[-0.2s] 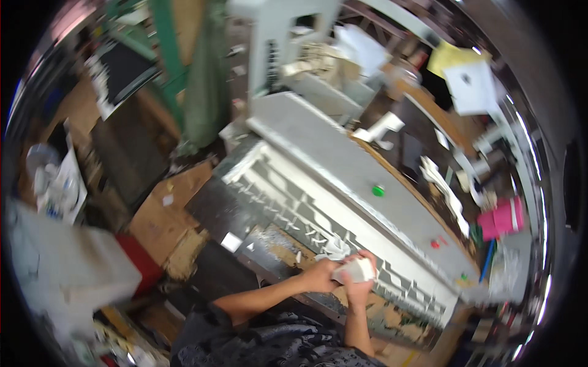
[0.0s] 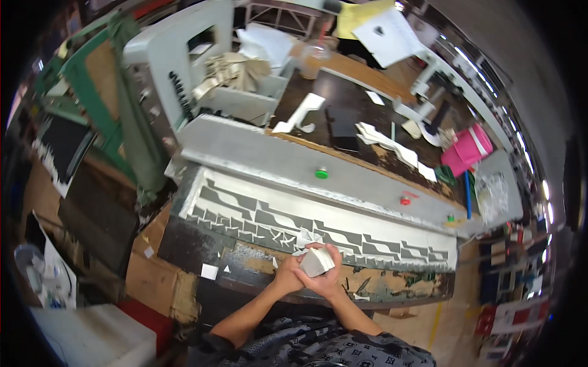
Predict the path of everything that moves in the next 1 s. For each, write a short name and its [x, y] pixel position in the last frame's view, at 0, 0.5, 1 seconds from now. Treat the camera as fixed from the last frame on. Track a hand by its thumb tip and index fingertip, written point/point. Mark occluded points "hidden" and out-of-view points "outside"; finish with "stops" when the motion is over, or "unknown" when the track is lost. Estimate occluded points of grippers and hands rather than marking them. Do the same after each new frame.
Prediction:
stack of white die-cut pieces: [316, 261] [339, 262] [389, 268]
left hand: [317, 274]/[317, 264] [318, 276]/[321, 266] [355, 277]/[365, 247]
right hand: [295, 268]/[324, 243] [348, 249]/[357, 234] [416, 289]/[418, 281]

